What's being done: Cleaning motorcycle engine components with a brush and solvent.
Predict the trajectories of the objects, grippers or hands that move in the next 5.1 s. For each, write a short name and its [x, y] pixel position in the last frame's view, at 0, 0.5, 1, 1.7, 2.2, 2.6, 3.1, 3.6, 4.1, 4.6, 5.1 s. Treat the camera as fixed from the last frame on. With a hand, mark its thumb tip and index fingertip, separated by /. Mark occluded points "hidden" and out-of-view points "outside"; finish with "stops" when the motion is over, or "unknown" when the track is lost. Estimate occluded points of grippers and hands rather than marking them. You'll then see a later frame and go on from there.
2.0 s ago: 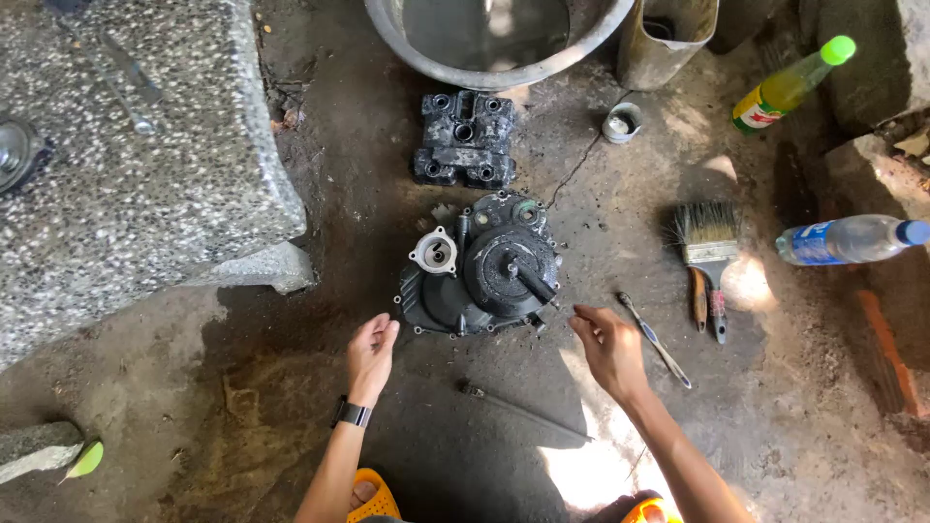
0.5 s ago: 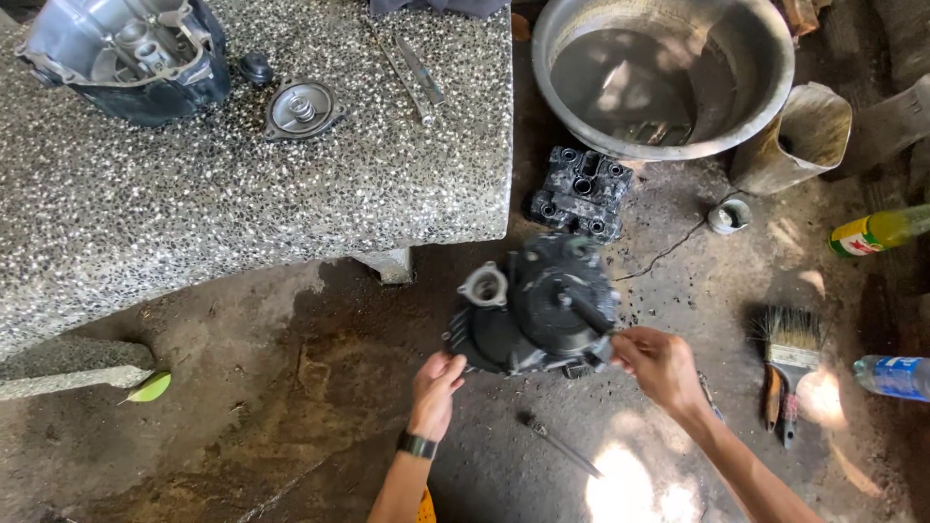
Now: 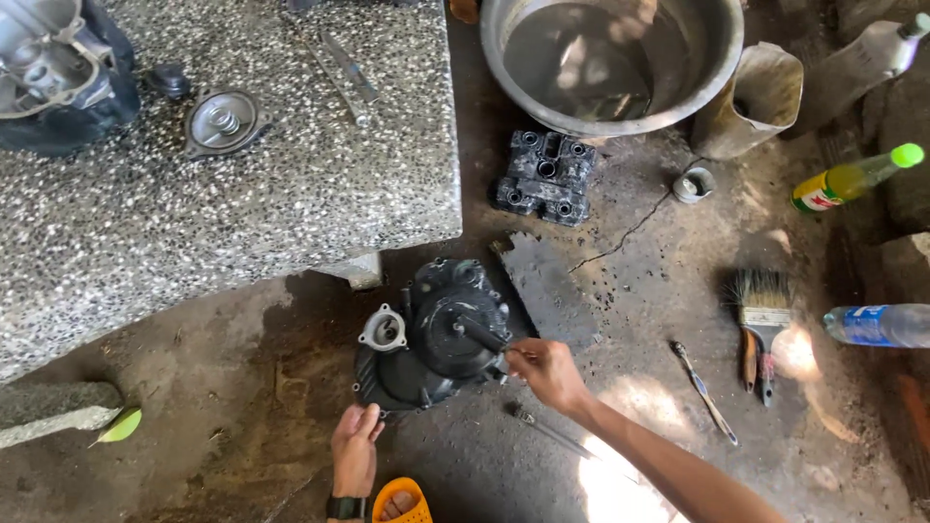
black round engine clutch cover: [434, 340] [435, 332] [437, 329] [448, 321] stops
small dark wire brush: [555, 434] [555, 434] [555, 434] [550, 436] [552, 443] [622, 419] [609, 239] [581, 180] [590, 190] [598, 199] [611, 200]
left hand: [372, 406]/[369, 416] [373, 394]/[367, 393] [364, 400]/[360, 398] [394, 363]/[381, 347] [450, 358]/[438, 338] [457, 323]/[449, 297] [475, 273]/[467, 259] [465, 292]/[461, 277] [471, 292]/[466, 276] [463, 290]/[458, 276] [467, 247]/[462, 237]
right hand: [511, 356]/[509, 360] [505, 348]/[503, 355] [501, 353]/[502, 363] [566, 432]/[573, 413] [588, 474]/[591, 465] [654, 444]/[648, 423] [632, 247]/[633, 241] [589, 165]/[593, 172] [551, 169]/[553, 172] [601, 201]/[605, 195] [616, 191]/[620, 190]

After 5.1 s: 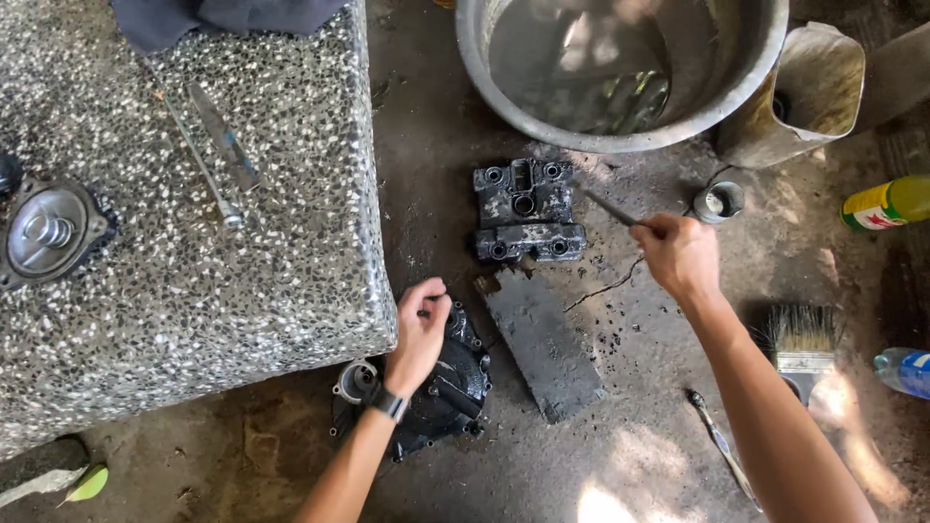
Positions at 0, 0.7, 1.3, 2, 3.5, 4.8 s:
black rectangular cylinder head cover: [526, 212] [526, 212] [541, 209] [552, 270] [547, 343] [572, 342]
small dark wire brush: [628, 219] [634, 253] [630, 261] [636, 392] [632, 465] [604, 383]
left hand: [448, 300]/[443, 284] [460, 241]/[458, 233] [474, 212]/[472, 236] [498, 294]/[495, 291] [549, 470]/[557, 454] [541, 399]/[511, 360]
right hand: [632, 231]/[638, 228] [650, 266]/[655, 270] [642, 277]/[644, 282] [645, 420]/[647, 414] [642, 508]/[638, 501] [621, 441]/[622, 392]

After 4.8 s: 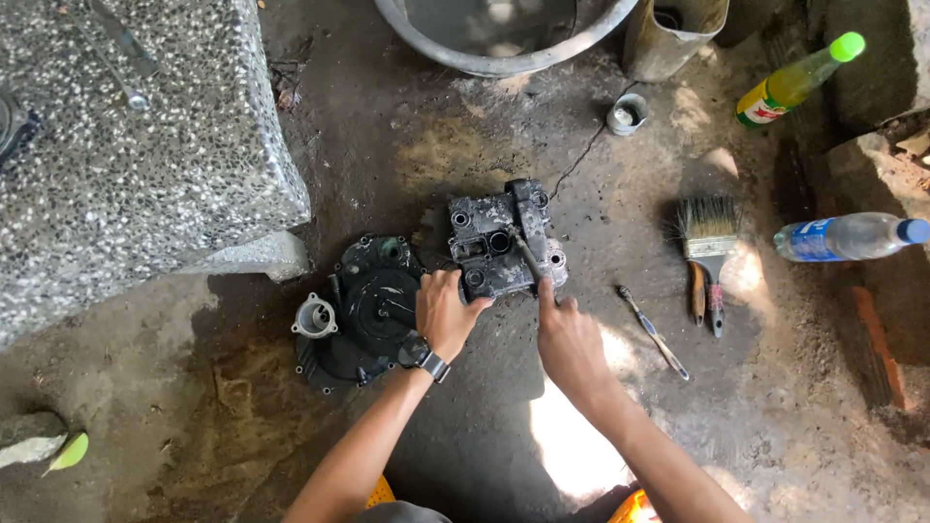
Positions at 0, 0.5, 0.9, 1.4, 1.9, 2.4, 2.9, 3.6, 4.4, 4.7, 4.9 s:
black rectangular cylinder head cover: [504, 241] [507, 236] [504, 228] [508, 229] [508, 230] [509, 232] [507, 224] [514, 219] stops
small dark wire brush: [536, 272] [535, 267] [531, 257] [536, 266] [537, 282] [612, 280] [574, 255] [569, 224] [582, 250] [582, 257] [579, 258]
left hand: [488, 301]/[457, 271] [491, 297]/[465, 276] [490, 290]/[469, 279] [489, 290]/[466, 281] [488, 288]/[466, 285] [507, 292]/[481, 199] [498, 276]/[484, 187] [507, 272]/[490, 185] stops
right hand: [557, 320]/[552, 276] [559, 323]/[547, 278] [550, 313]/[546, 264] [564, 328]/[547, 278] [565, 341]/[555, 296] [622, 308]/[626, 282] [584, 272]/[579, 263] [587, 243]/[580, 228] [600, 272]/[587, 253] [598, 281]/[591, 262] [601, 281]/[588, 254]

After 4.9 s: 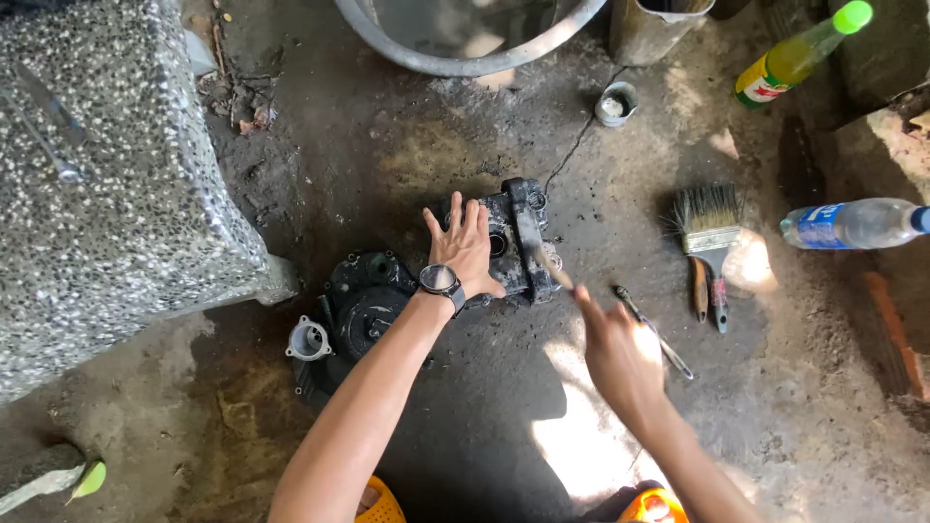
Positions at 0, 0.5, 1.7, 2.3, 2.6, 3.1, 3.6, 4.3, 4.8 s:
small dark wire brush: [568, 285] [555, 246] [568, 218] [569, 225] [552, 225] [548, 220] [560, 226] stops
left hand: [500, 297]/[478, 205] [498, 299]/[476, 208] [495, 299]/[475, 206] [494, 301]/[475, 206] [492, 300]/[472, 206] stops
right hand: [592, 309]/[577, 280] [573, 268]/[561, 248] [586, 237]/[575, 222] [587, 242]/[579, 227] [563, 241]/[556, 227] [565, 233]/[562, 223] [575, 248]/[573, 244] [571, 260]/[567, 246] [575, 254]/[572, 245]

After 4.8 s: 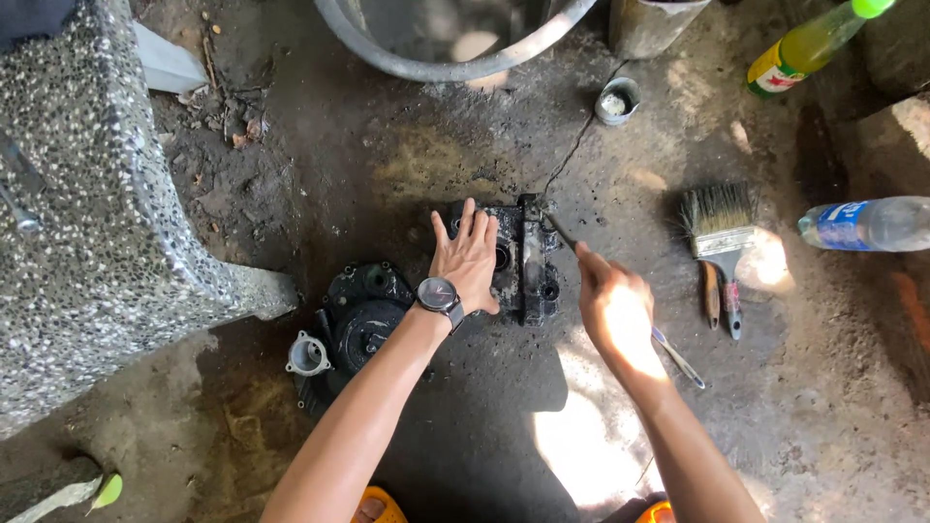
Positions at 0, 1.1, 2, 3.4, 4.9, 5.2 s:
small dark wire brush: [570, 243] [566, 279] [566, 259] [575, 259] [574, 252] [571, 246]
right hand: [584, 265]/[581, 255] [578, 306]/[570, 289] [581, 292]/[580, 292] [585, 288]/[581, 266] [585, 274]/[581, 261] [578, 268]/[573, 255]

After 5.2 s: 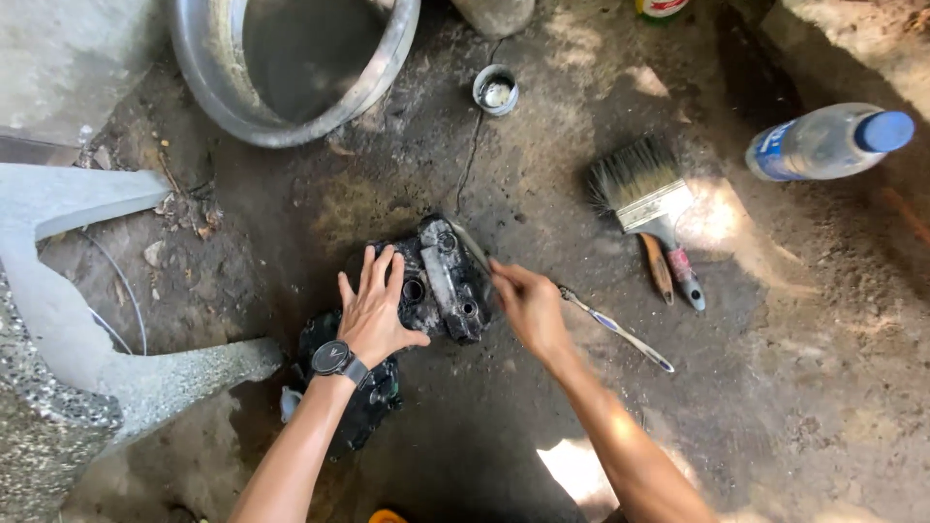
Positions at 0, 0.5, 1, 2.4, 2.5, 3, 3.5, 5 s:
small dark wire brush: [482, 260] [487, 259] [487, 263] [495, 303] [504, 296] [485, 288] [493, 290] [451, 253]
right hand: [494, 282]/[490, 268] [502, 282]/[501, 267] [504, 284]/[499, 268] [513, 327]/[510, 311] [516, 322]/[513, 306] [514, 320]/[504, 305] [510, 320]/[502, 302] [472, 268]/[466, 253]

